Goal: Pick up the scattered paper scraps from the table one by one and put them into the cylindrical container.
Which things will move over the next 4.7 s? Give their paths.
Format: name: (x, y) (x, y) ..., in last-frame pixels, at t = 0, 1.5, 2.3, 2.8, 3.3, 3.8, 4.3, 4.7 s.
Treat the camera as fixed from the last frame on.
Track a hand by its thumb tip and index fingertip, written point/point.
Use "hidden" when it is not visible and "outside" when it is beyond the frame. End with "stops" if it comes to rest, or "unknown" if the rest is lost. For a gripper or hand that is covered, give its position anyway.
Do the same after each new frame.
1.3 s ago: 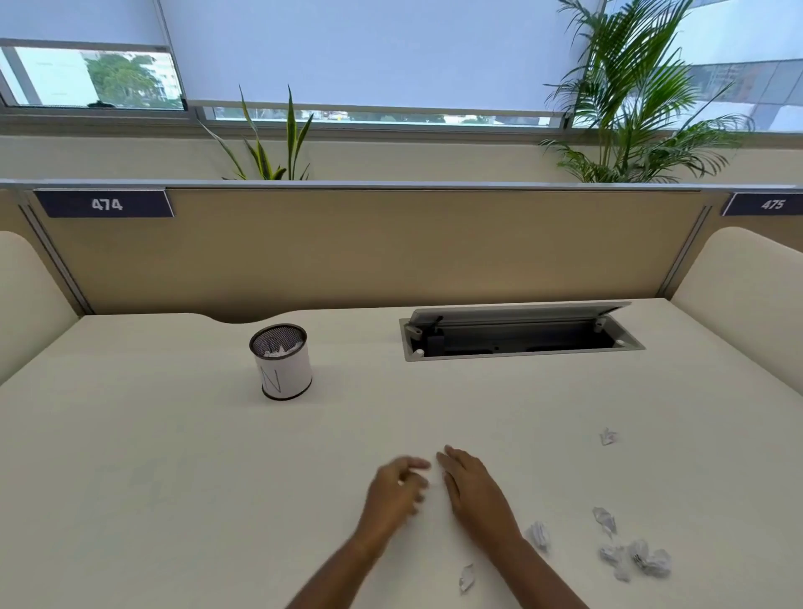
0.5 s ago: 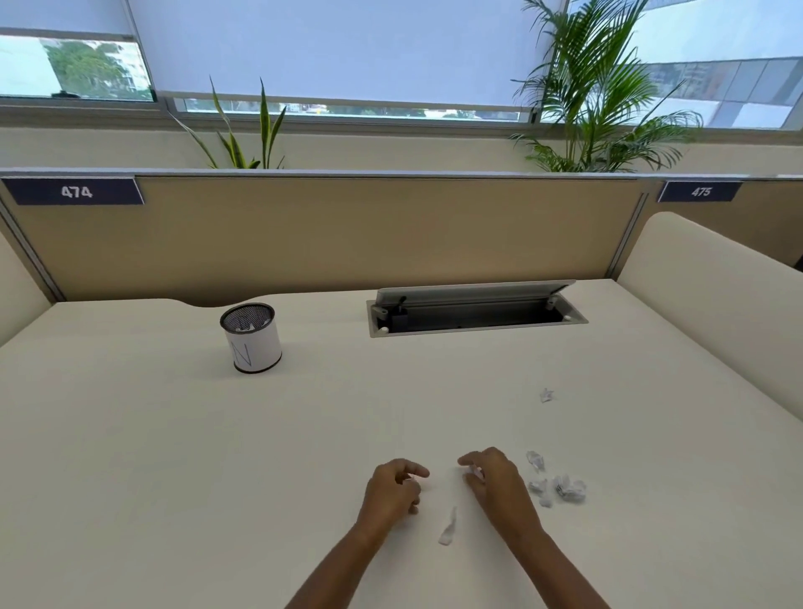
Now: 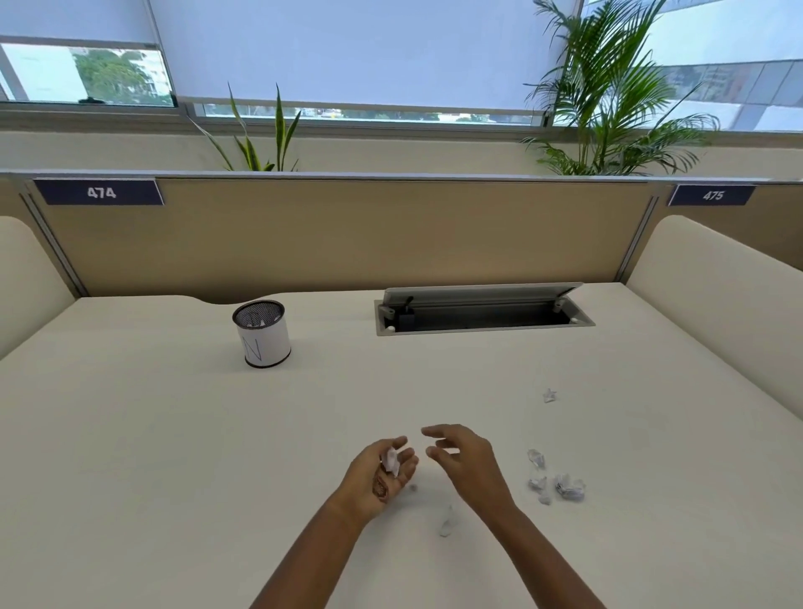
narrow white paper scrap: (447, 524) (447, 524) (447, 524) (438, 491) (390, 475) (314, 396) (254, 318) hidden
left hand: (396, 444)/(408, 445) (284, 302)/(287, 309) (415, 480)/(415, 476) (395, 475)/(406, 477) (396, 465)/(403, 463) (313, 390)/(314, 384) (245, 299)/(251, 302) (254, 281)/(262, 290)
right hand: (431, 446)/(422, 429) (421, 417)/(413, 417) (437, 512)/(430, 483) (443, 489)/(445, 494) (407, 459)/(398, 452) (418, 437)/(418, 451) (416, 431)/(418, 430) (413, 432)/(416, 425)

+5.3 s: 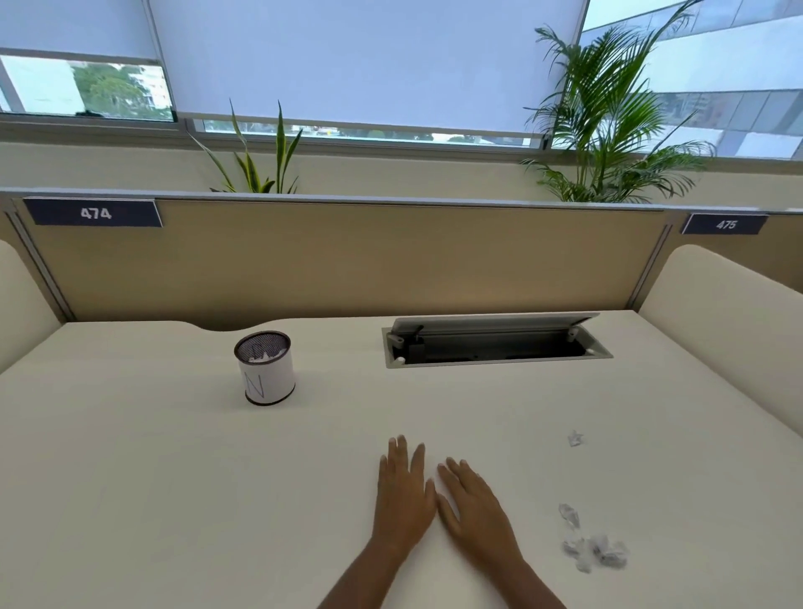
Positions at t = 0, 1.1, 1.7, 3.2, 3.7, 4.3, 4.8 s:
small crumpled paper scrap: (576, 438) (576, 473) hidden hidden hidden hidden hidden
oblong crumpled paper scrap: (570, 515) (570, 515) (570, 515) (440, 475) (294, 348) hidden hidden
crumpled white paper scrap: (575, 546) (575, 546) (575, 546) (448, 485) (300, 357) hidden hidden
left hand: (430, 492)/(426, 490) (487, 487)/(479, 458) (504, 486)/(515, 483) (437, 462)/(454, 462) (288, 347)/(297, 343) (252, 300)/(253, 319) (368, 382)/(349, 373)
right hand: (442, 481)/(437, 482) (580, 477)/(564, 478) (550, 488)/(534, 487) (463, 452)/(453, 454) (443, 489)/(434, 468) (448, 464)/(435, 461) (457, 470)/(443, 469)

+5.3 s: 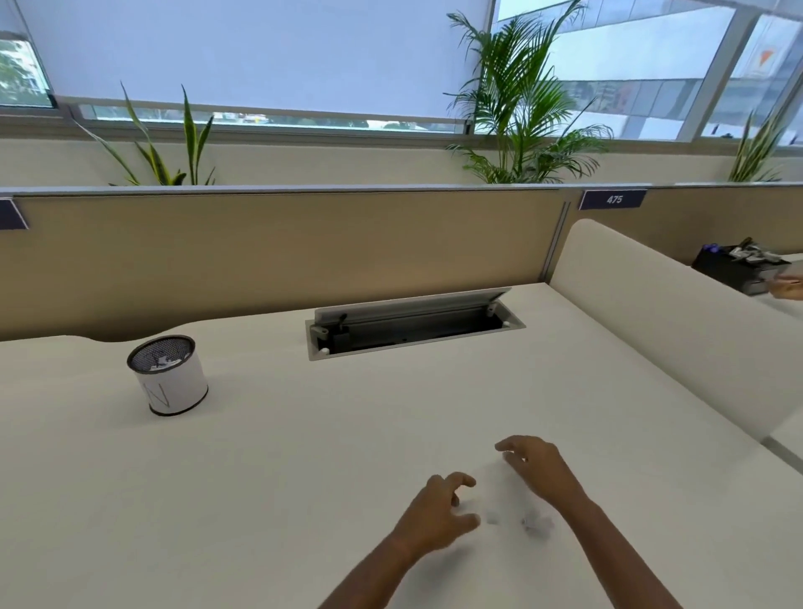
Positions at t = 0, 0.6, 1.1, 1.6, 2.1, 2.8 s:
tiny white paper scrap: (492, 517) (450, 502) (412, 488) hidden hidden hidden
large crumpled paper wad: (537, 524) (534, 519) (427, 479) (316, 494) (268, 475) (201, 379)
left hand: (480, 512)/(476, 479) (473, 508)/(475, 505) (409, 482)/(423, 476) (313, 468)/(325, 464) (310, 530)/(303, 476) (192, 461)/(191, 461)
right hand: (509, 455)/(497, 450) (525, 528)/(512, 514) (424, 485)/(413, 466) (322, 460)/(306, 475) (284, 464)/(261, 480) (208, 387)/(214, 375)

